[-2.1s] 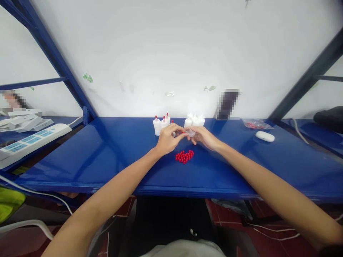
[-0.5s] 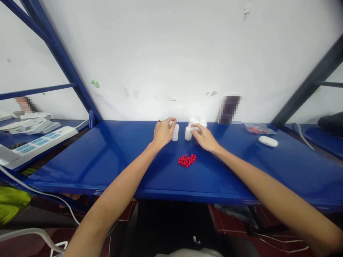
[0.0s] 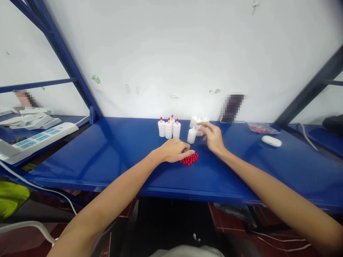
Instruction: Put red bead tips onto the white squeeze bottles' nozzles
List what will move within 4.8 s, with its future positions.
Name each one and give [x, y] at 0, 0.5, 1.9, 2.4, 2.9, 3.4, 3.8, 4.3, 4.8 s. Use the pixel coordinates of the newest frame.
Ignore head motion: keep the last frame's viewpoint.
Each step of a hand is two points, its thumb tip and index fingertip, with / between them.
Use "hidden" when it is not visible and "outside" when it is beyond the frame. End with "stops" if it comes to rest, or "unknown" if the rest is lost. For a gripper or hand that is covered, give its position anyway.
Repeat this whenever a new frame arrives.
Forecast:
white squeeze bottle: [192, 135] [194, 134] [199, 143] [197, 145] [197, 146] [197, 144] [197, 139] [194, 135] [189, 137]
red bead tip: hidden hidden hidden hidden hidden hidden [180, 149] [181, 135] [184, 136]
left hand: [194, 152]/[183, 156] [204, 156]/[187, 153] [180, 146]/[187, 144] [186, 153]/[189, 150] [187, 154]/[188, 151] [183, 156]/[184, 152] [178, 152]/[180, 152] [181, 138]/[181, 138] [185, 137]/[185, 136]
right hand: [200, 127]/[196, 125] [191, 132]/[189, 129] [195, 145]/[191, 142] [194, 148]/[190, 147] [193, 149]/[189, 149] [190, 147]/[185, 144] [191, 139]/[190, 140] [189, 135]/[185, 133] [185, 138]/[187, 138]

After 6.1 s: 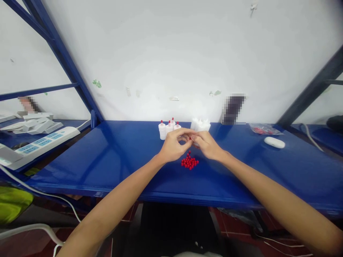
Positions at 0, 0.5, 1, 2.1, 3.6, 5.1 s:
white squeeze bottle: hidden [196, 133] [196, 143] [193, 140] [176, 140] hidden
white squeeze bottle: hidden hidden hidden hidden [197, 130] [193, 139]
red bead tip: [190, 137] [177, 137] [174, 135] hidden hidden hidden
red bead tip: hidden hidden hidden hidden [183, 152] [188, 136]
left hand: [193, 141]/[197, 136] [176, 140]/[182, 137] [177, 137]/[181, 135] [191, 140]/[194, 138] [180, 136]/[178, 138] [189, 138]/[190, 135]
right hand: [190, 136]/[192, 146] [195, 134]/[192, 140] [192, 135]/[192, 146] [191, 142]/[186, 143] [197, 136]/[197, 140] [191, 141]/[187, 140]

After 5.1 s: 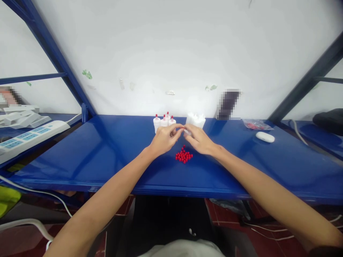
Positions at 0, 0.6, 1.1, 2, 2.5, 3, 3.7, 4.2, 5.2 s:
white squeeze bottle: [188, 132] [181, 130] [177, 128] [169, 135] [169, 135] [169, 135] hidden hidden hidden
white squeeze bottle: hidden hidden hidden [189, 135] [190, 143] [190, 136] [193, 136] [190, 138] [188, 137]
red bead tip: [183, 129] [176, 125] [171, 123] [169, 128] stops
red bead tip: hidden hidden hidden [185, 146] [184, 146] [182, 137] [184, 135] [185, 134] [185, 133]
left hand: [183, 131]/[184, 129] [182, 140]/[188, 136] [175, 126]/[174, 126] unknown
right hand: [185, 135]/[181, 134] [185, 137]/[186, 139] [188, 129]/[183, 128] [189, 138]/[185, 141] [189, 149]/[185, 147] [184, 138]/[182, 138] [184, 132]/[184, 135] [183, 140]/[187, 144] [186, 126]/[183, 136]

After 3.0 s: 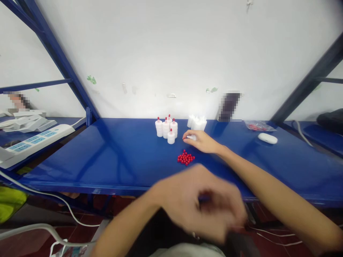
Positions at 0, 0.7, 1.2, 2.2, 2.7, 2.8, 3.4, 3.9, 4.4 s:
white squeeze bottle: [191, 138] [194, 138] [191, 140] [190, 139] [166, 130] [165, 130] hidden hidden hidden
white squeeze bottle: hidden hidden hidden hidden hidden hidden [192, 131] [189, 133] [186, 137]
right hand: [185, 140]/[184, 140] [185, 134]/[185, 137] [185, 142]/[189, 146] [188, 128]/[185, 138] [187, 131]/[190, 141] [190, 133]/[191, 141] [189, 131]/[181, 129] [188, 136]/[182, 132] [185, 141]/[178, 140]

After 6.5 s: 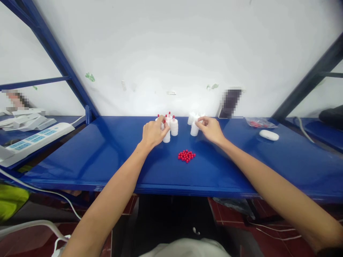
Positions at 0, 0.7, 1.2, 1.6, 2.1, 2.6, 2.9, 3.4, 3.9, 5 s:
white squeeze bottle: [166, 134] [163, 133] [161, 128] stops
white squeeze bottle: [195, 128] [192, 134] [196, 139] [199, 145] [198, 145] [196, 146] [194, 144] [192, 142] [193, 136] [194, 131]
left hand: [166, 124]/[165, 122] [166, 125]/[169, 121] [179, 143]/[183, 144] [178, 146]/[173, 150] [177, 146]/[173, 150] [179, 145]/[175, 150] [179, 144]/[175, 149] [180, 142]/[178, 145] [178, 140]/[183, 141] [185, 142]/[183, 143]
right hand: [197, 123]/[197, 124] [191, 129]/[193, 127] [194, 145]/[193, 147] [196, 155]/[203, 153] [194, 158]/[190, 152] [191, 157]/[187, 153] [190, 154]/[186, 152] [187, 148]/[184, 147] [184, 138]/[183, 139] [195, 125]/[189, 132]

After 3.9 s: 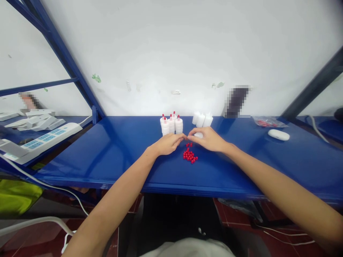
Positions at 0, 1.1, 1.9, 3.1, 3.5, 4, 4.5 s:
white squeeze bottle: [198, 135] [200, 130] [195, 131] hidden hidden [174, 135] hidden
white squeeze bottle: hidden hidden hidden hidden hidden [201, 126] [195, 135]
red bead tip: [188, 145] [188, 145] [190, 143] [190, 133] [183, 131] [173, 128] hidden
left hand: [183, 139]/[188, 140] [190, 142]/[188, 143] [191, 142]/[185, 146] [190, 135]/[188, 138] [188, 133]/[187, 137] [178, 129]/[172, 137] [186, 130]/[183, 135]
right hand: [189, 137]/[188, 138] [200, 124]/[194, 131] [195, 128]/[191, 129] [193, 129]/[193, 139] [190, 127]/[189, 133] [197, 131]/[195, 127] [192, 138]/[192, 140]

